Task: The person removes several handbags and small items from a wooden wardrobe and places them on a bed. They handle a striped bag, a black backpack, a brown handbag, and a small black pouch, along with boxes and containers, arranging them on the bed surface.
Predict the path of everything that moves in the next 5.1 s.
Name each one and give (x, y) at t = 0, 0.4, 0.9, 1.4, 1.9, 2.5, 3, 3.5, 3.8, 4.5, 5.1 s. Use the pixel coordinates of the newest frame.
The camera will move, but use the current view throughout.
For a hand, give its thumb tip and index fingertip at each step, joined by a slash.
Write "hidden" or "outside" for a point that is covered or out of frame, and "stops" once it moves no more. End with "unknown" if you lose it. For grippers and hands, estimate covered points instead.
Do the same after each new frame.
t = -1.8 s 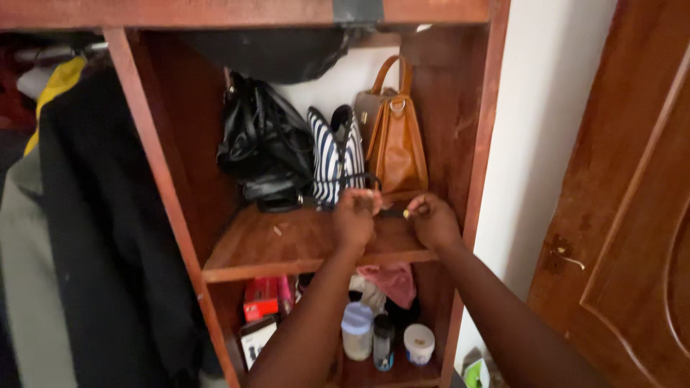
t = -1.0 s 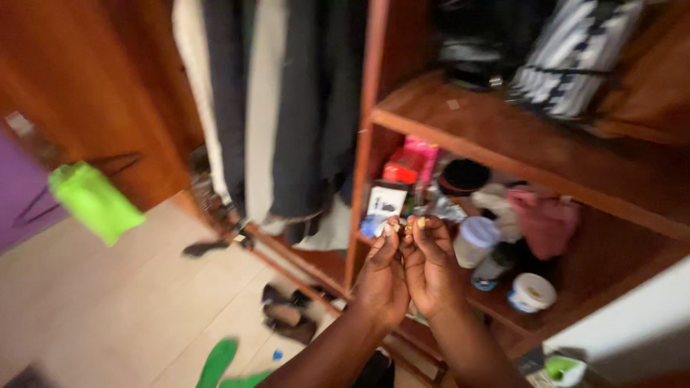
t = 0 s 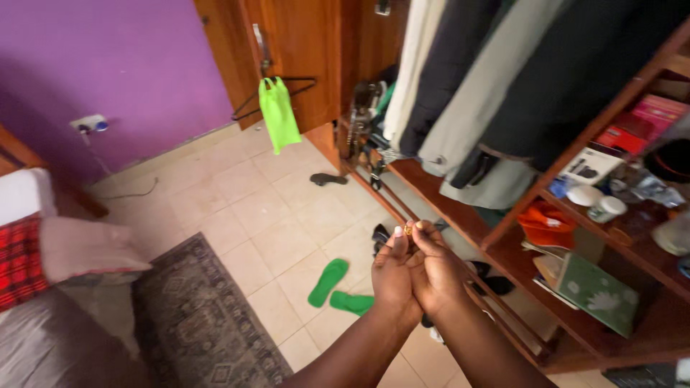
small gold jewelry: (409, 230) (352, 214) (334, 135) (327, 100) hidden hidden hidden hidden hidden hidden hidden
left hand: (398, 232)/(415, 232) (338, 207)/(348, 203) (329, 130)/(329, 134) (317, 85)/(316, 86) (348, 99)/(351, 100) (377, 95)/(381, 95) (344, 60)/(355, 57) (389, 50)/(409, 48) (446, 89)/(471, 93) (679, 64)/outside outside
right hand: (421, 231)/(422, 228) (367, 204)/(358, 202) (347, 129)/(333, 124) (340, 97)/(332, 95) (386, 102)/(388, 100) (375, 106)/(371, 106) (383, 59)/(377, 56) (434, 75)/(430, 64) (501, 129)/(500, 112) outside outside

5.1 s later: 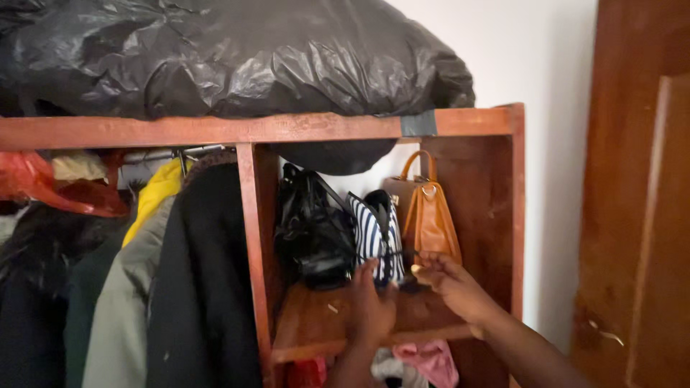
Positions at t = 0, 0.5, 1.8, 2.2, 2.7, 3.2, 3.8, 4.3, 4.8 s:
navy and white striped pouch: (376, 235) (380, 218) outside outside hidden hidden hidden hidden hidden
left hand: (399, 292)/(375, 264) (415, 279)/(385, 246) outside outside unknown
right hand: (424, 272)/(419, 264) (381, 218)/(392, 216) outside/(508, 349) outside unknown

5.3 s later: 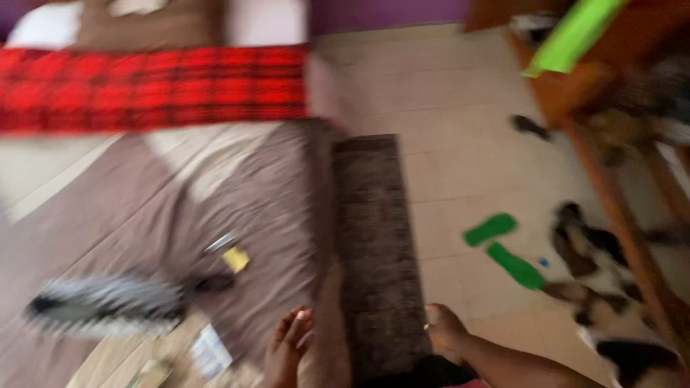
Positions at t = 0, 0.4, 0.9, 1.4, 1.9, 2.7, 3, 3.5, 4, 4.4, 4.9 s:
green flip-flop: (489, 228) (489, 228) (489, 228) (489, 228) (489, 228) (489, 228) (489, 228) (489, 228) (489, 228) (508, 246) (539, 242)
green flip-flop: (515, 266) (515, 266) (515, 266) (515, 266) (515, 266) (515, 266) (515, 266) (515, 266) (515, 266) (515, 266) (561, 301)
brown high-heeled shoe: (574, 257) (574, 257) (574, 257) (574, 257) (587, 257) outside outside outside outside stops
brown high-heeled shoe: (568, 292) (568, 292) (568, 292) (568, 292) (585, 317) outside outside outside outside stops
glossy black high-heeled shoe: (571, 216) (571, 216) (571, 216) (571, 216) (571, 216) (571, 216) (571, 216) (571, 216) (571, 216) (650, 203) outside
glossy black high-heeled shoe: hidden (626, 231) (626, 231) (626, 231) (626, 231) (626, 231) (626, 231) (626, 231) (626, 231) (659, 237) outside
left hand: (301, 316)/(302, 308) (507, 295)/(517, 295) (611, 265)/(617, 263) (621, 250)/(618, 241) (596, 299)/(598, 299) outside outside outside (521, 261)/(510, 242) (507, 266)/(493, 246) (558, 250)/(546, 236)
right hand: (424, 317)/(424, 294) (567, 359)/(571, 352) outside (634, 317)/(639, 311) (645, 277)/(645, 250) outside outside outside (608, 284)/(606, 271) (620, 259)/(626, 240) (561, 323)/(558, 303)

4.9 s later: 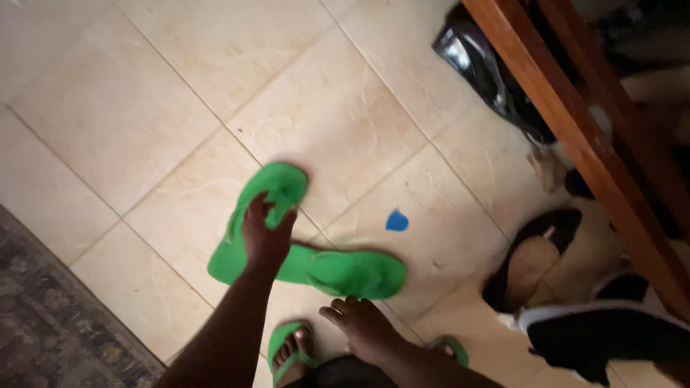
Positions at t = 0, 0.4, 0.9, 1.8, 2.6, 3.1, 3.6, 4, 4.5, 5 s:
green flip-flop: (264, 210) (358, 124) (360, 16) stops
green flip-flop: (340, 273) (388, 203) (400, 72) stops
black sneaker with white sole: (604, 339) (604, 339) (604, 339) (566, 230) (588, 305) hidden hidden hidden hidden hidden
left hand: (294, 214)/(267, 197) (402, 144)/(377, 106) (386, 254)/(371, 239) (395, 239)/(389, 234) (395, 326)/(394, 310) outside unknown
right hand: (343, 323)/(330, 297) (353, 261)/(349, 226) (469, 306)/(482, 300) (452, 283)/(431, 296) (478, 300)/(463, 301) outside unknown

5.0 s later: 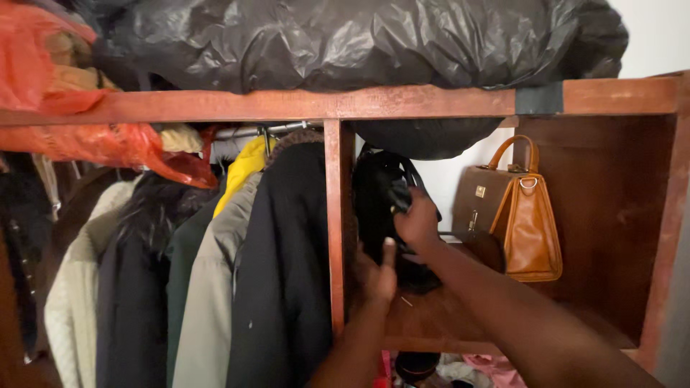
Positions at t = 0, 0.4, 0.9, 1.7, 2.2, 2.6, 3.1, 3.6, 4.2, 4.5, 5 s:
black leather drawstring backpack: (390, 216) (415, 231) (448, 254) outside hidden hidden hidden hidden hidden hidden hidden
black wristlet clutch: hidden hidden hidden (460, 311) (460, 311) (460, 311) (460, 311) (460, 311) (460, 311) (460, 311) (399, 245)
left hand: (391, 242)/(363, 241) (389, 245)/(353, 250) (381, 310)/(384, 303) outside unknown
right hand: (396, 209)/(407, 191) (420, 211)/(446, 190) (479, 252)/(501, 232) outside unknown

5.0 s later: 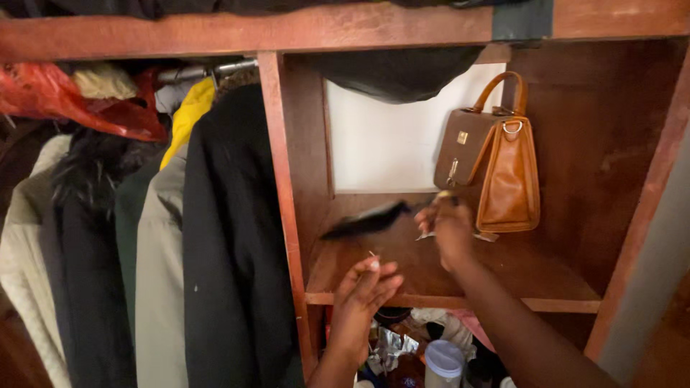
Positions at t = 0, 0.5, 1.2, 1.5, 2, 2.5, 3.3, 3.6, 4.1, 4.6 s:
black wristlet clutch: (369, 221) (378, 298) hidden hidden hidden hidden hidden hidden hidden hidden
left hand: (371, 267)/(377, 263) (328, 320)/(349, 308) unknown
right hand: (434, 204)/(431, 204) outside unknown

